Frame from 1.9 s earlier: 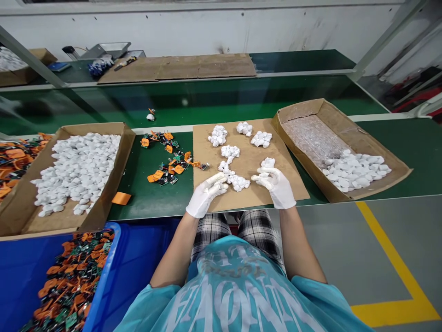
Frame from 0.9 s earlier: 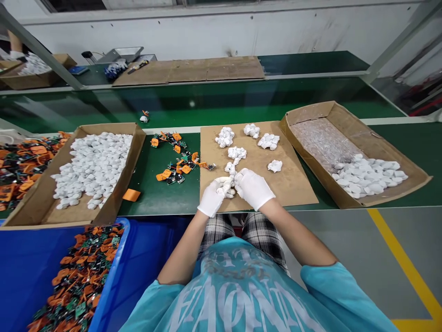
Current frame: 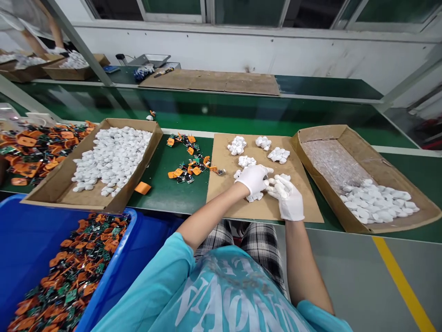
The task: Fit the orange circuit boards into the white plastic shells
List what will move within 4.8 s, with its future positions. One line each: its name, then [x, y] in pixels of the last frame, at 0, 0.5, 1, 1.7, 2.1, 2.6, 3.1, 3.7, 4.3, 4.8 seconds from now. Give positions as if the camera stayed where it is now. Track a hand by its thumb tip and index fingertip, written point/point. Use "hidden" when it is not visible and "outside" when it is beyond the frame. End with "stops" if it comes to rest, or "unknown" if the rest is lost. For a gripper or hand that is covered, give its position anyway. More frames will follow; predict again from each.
orange circuit board assembly: [218, 171] [220, 169] [229, 184] [233, 198] [225, 196] [229, 205] [232, 211] [226, 199] [221, 217] [214, 201]
white plastic shell: [270, 187] [270, 186] [242, 188] [233, 192] [227, 184] hidden hidden hidden [228, 211] [229, 199]
left hand: [265, 179]/[273, 172] [220, 173]/[221, 171] [238, 187]/[240, 178] [231, 192]/[233, 190] [226, 190]/[230, 181] [229, 197]/[232, 186] [234, 208]/[232, 190] [232, 205]/[229, 188] [228, 194]/[227, 209] [227, 199]/[232, 200]
right hand: [274, 183]/[274, 176] [277, 182]/[272, 176] [246, 190]/[243, 186] [236, 194]/[231, 190] [231, 203]/[226, 198] [231, 199]/[231, 194] [229, 202]/[235, 198] [236, 200]/[227, 197] [233, 204]/[224, 194] [232, 203]/[228, 192]

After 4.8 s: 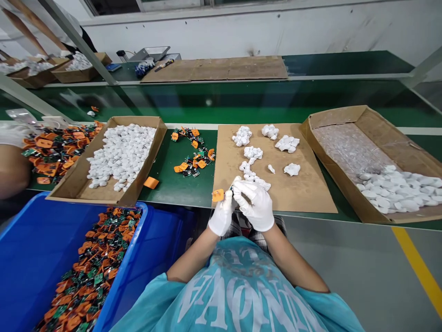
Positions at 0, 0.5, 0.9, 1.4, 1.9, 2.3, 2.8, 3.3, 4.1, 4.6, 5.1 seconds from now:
orange circuit board assembly: [220, 195] [221, 191] [224, 188] [226, 182] [222, 190] [217, 210] [213, 196] [218, 190] [215, 200] [222, 205] [221, 187]
white plastic shell: [235, 192] [239, 198] [239, 199] [239, 199] [239, 203] [236, 197] [233, 195] [235, 200] [238, 197] [236, 195] [237, 201]
left hand: [232, 192]/[238, 193] [235, 187]/[241, 197] [234, 187]/[237, 213] [233, 187]/[239, 208] [230, 191]/[241, 210] [234, 195]/[241, 181] [232, 189]/[237, 196] [245, 195]/[241, 202] [234, 196]/[244, 197] [243, 196]/[245, 184] [227, 187]/[246, 208]
right hand: [237, 196]/[233, 185] [237, 197]/[238, 193] [233, 204]/[232, 190] [236, 200]/[235, 188] [234, 204]/[230, 196] [241, 198]/[240, 191] [233, 201]/[234, 187] [231, 204]/[227, 189] [252, 198]/[245, 188] [243, 200]/[239, 189] [236, 203]/[234, 193]

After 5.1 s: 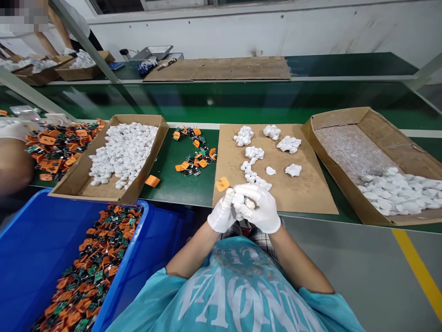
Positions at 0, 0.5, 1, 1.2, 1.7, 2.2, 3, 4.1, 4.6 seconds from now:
orange circuit board assembly: [223, 185] [227, 188] [222, 190] [224, 190] [221, 189] [221, 186] [221, 187] [242, 111] [245, 108]
white plastic shell: [238, 199] [239, 200] [237, 199] [239, 199] [237, 198] [237, 193] [238, 191] [251, 117] [252, 112]
left hand: [229, 186]/[247, 207] [240, 193]/[238, 207] [241, 189]/[237, 206] [240, 188]/[244, 207] [234, 191]/[248, 208] [234, 185]/[233, 203] [237, 186]/[236, 199] [232, 167]/[239, 174] [235, 170]/[240, 173]
right hand: [237, 202]/[235, 191] [241, 193]/[242, 198] [232, 205]/[231, 191] [234, 201]/[234, 193] [232, 203]/[233, 190] [236, 197]/[235, 181] [232, 197]/[230, 182] [250, 122]/[247, 120] [252, 118]/[255, 113]

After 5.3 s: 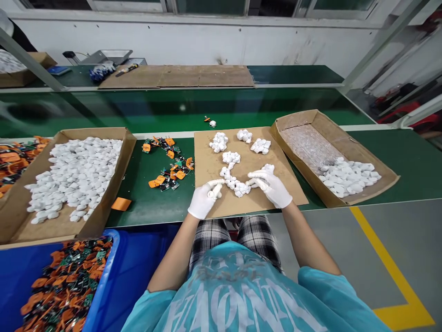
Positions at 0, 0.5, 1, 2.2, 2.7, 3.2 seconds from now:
orange circuit board assembly: hidden hidden hidden [187, 165] [212, 186] [216, 178]
white plastic shell: hidden hidden hidden [252, 192] [254, 185] [259, 183]
left hand: [220, 185]/[222, 182] [231, 196]/[234, 184] [227, 191]/[224, 183] [193, 168]/[185, 167] [204, 189]/[206, 182] [217, 178]/[216, 177]
right hand: [254, 179]/[246, 176] [237, 195]/[231, 193] [248, 178]/[243, 174] [255, 180]/[252, 178] [257, 178]/[255, 171] [255, 182]/[256, 174]

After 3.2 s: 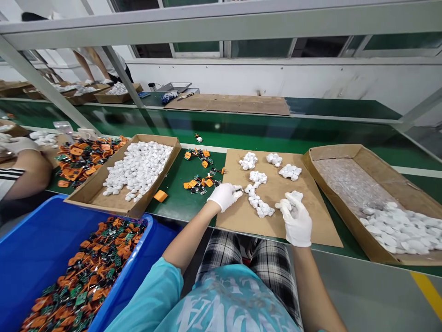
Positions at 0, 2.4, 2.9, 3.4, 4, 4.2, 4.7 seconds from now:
orange circuit board assembly: [240, 191] hidden [240, 221] [238, 202] [230, 195] [232, 195] [228, 200]
white plastic shell: [282, 205] hidden hidden [242, 209] [235, 206] [235, 207] [237, 212]

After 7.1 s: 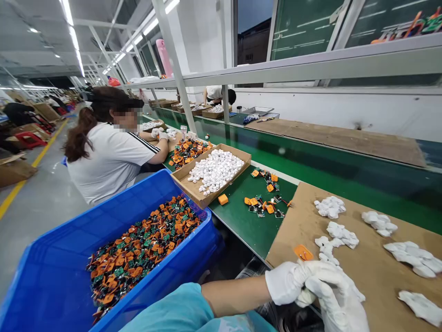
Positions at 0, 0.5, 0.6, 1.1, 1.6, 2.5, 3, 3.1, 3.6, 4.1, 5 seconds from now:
orange circuit board assembly: [304, 254] [301, 247] [298, 245] [298, 250] [286, 246] [305, 254] [308, 251] [306, 250] [293, 247] [305, 255] [289, 245]
white plastic shell: [309, 281] [307, 272] [306, 269] [302, 274] [304, 264] [308, 273] [309, 276] [309, 275] [310, 269] [314, 281] [310, 264]
left hand: [306, 259]/[331, 293] [307, 262]/[305, 281] [305, 261]/[305, 287] [312, 274]/[299, 285] [313, 265]/[314, 277] [305, 253]/[294, 278] [306, 259]/[294, 279] [302, 252]/[295, 277] [311, 257]/[312, 282] [310, 266]/[298, 286] [328, 274]/[321, 271]
right hand: [317, 276]/[310, 276] [301, 272]/[305, 251] [298, 269]/[305, 248] [297, 282]/[306, 253] [306, 274]/[309, 261] [303, 274]/[298, 260] [319, 273]/[307, 273] [328, 276]/[308, 261] [307, 274]/[320, 261] [306, 279]/[308, 263] [312, 274]/[317, 263]

